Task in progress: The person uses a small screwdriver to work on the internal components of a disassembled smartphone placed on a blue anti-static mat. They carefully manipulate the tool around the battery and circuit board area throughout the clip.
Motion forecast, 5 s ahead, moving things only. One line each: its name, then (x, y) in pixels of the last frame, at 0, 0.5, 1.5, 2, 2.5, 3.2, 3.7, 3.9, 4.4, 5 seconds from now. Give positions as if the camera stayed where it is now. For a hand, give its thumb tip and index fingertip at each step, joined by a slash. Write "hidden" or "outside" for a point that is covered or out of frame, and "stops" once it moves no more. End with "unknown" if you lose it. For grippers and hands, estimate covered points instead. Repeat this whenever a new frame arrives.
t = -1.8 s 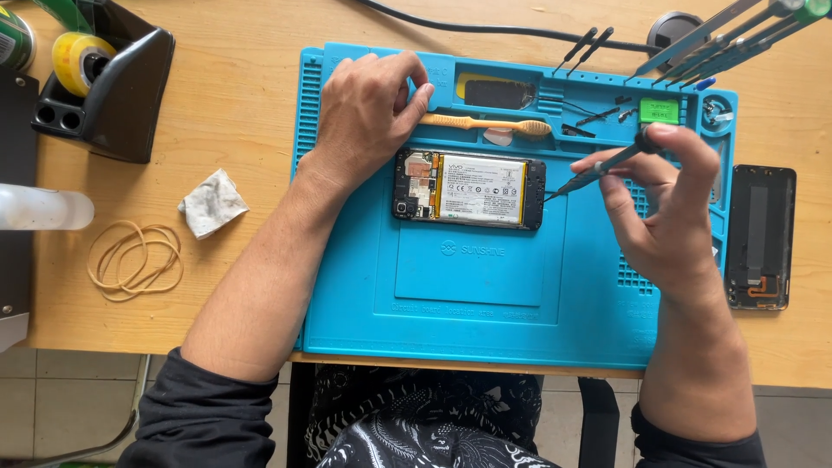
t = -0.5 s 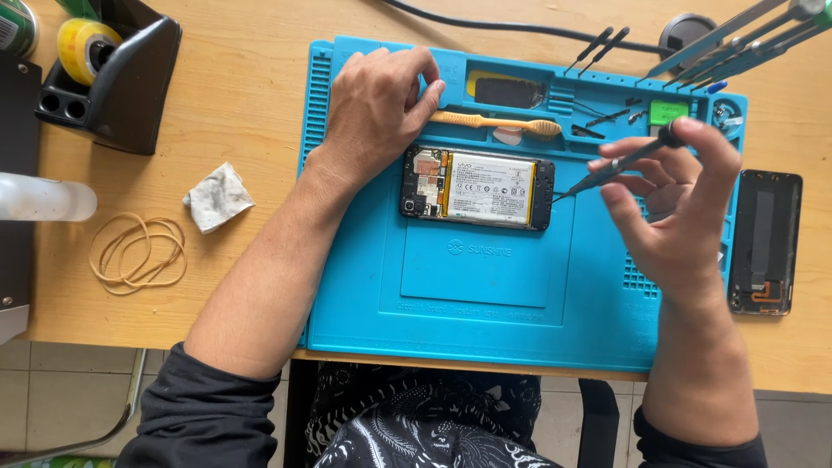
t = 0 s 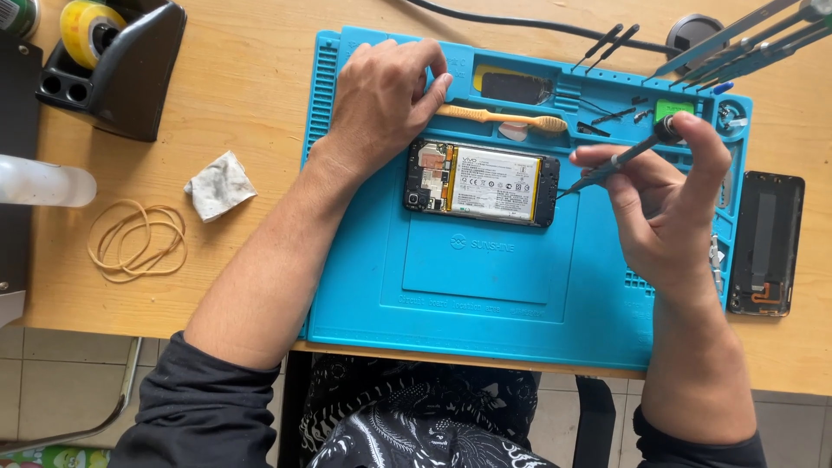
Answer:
small dark gray precision screwdriver: (619, 160) (617, 173) (620, 157) (682, 145) (816, 138) outside (646, 169) (609, 188) (598, 200) (595, 207)
right hand: (613, 175)/(665, 130) (585, 189)/(660, 162) (582, 190)/(678, 108) (624, 181)/(801, 94) (768, 161)/(802, 156) outside (600, 192)/(762, 133) (567, 207)/(661, 147) (566, 208)/(644, 163) (567, 214)/(635, 178)

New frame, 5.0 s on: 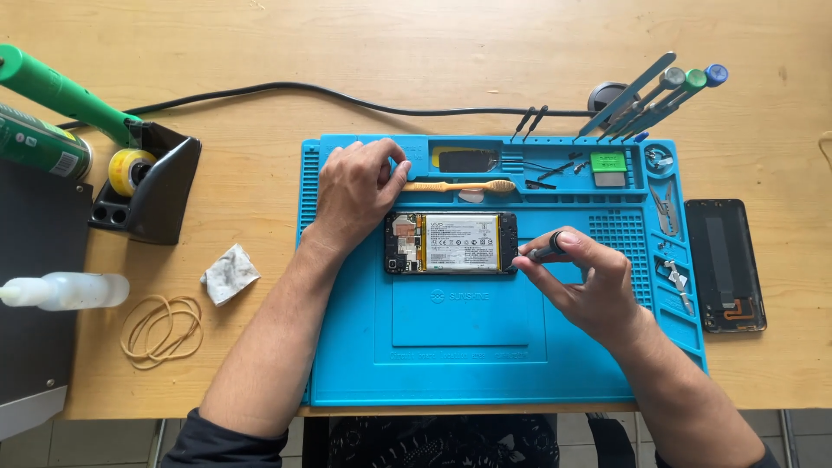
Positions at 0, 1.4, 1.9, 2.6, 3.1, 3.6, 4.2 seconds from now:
right hand: (521, 261)/(559, 226) (519, 267)/(562, 228) (514, 268)/(537, 238) (519, 268)/(548, 238) stops

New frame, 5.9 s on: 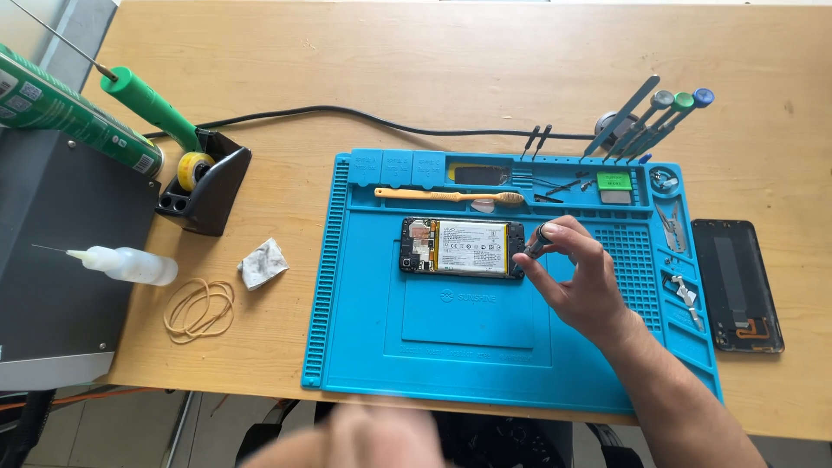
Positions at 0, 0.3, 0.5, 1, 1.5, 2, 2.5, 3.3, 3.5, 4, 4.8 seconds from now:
left hand: (395, 400)/(377, 409) (412, 150)/(417, 150) stops

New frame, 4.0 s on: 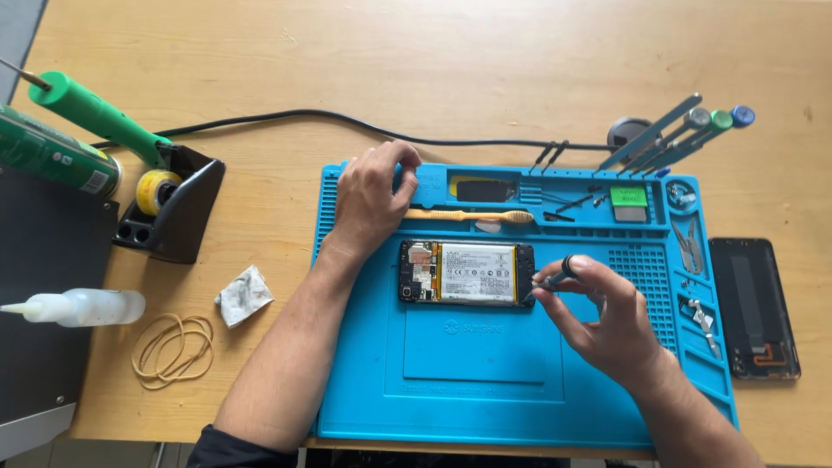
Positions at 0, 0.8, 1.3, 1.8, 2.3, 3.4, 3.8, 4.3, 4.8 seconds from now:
right hand: (538, 295)/(573, 256) (537, 306)/(570, 270) (538, 308)/(572, 271) (533, 308)/(577, 273) (536, 296)/(580, 252) (538, 299)/(579, 253) (534, 299)/(571, 253) (539, 298)/(578, 252) (538, 297)/(576, 248)

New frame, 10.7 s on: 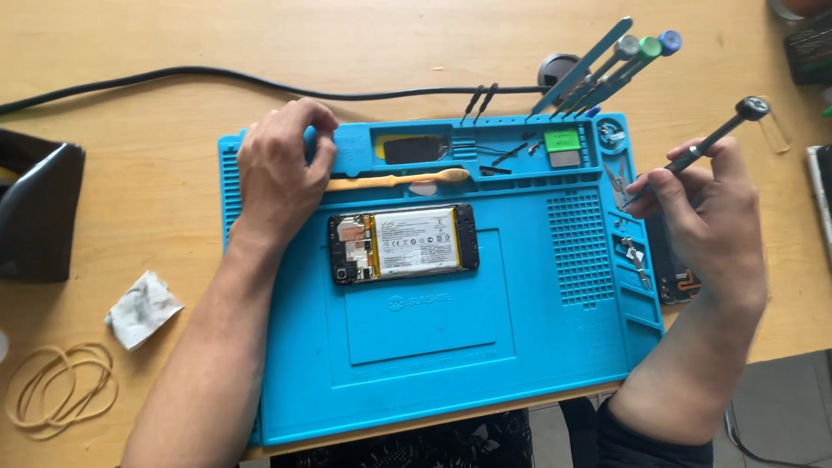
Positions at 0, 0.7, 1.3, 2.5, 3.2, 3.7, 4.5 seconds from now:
small dark gray precision screwdriver: (689, 156) (693, 159) (647, 179) (512, 241) (520, 251) stops
right hand: (657, 169)/(676, 162) (670, 167)/(678, 166) (613, 183)/(607, 171) (499, 262)/(536, 223) (496, 259)/(531, 223) (498, 261)/(535, 219) (501, 269)/(550, 236)

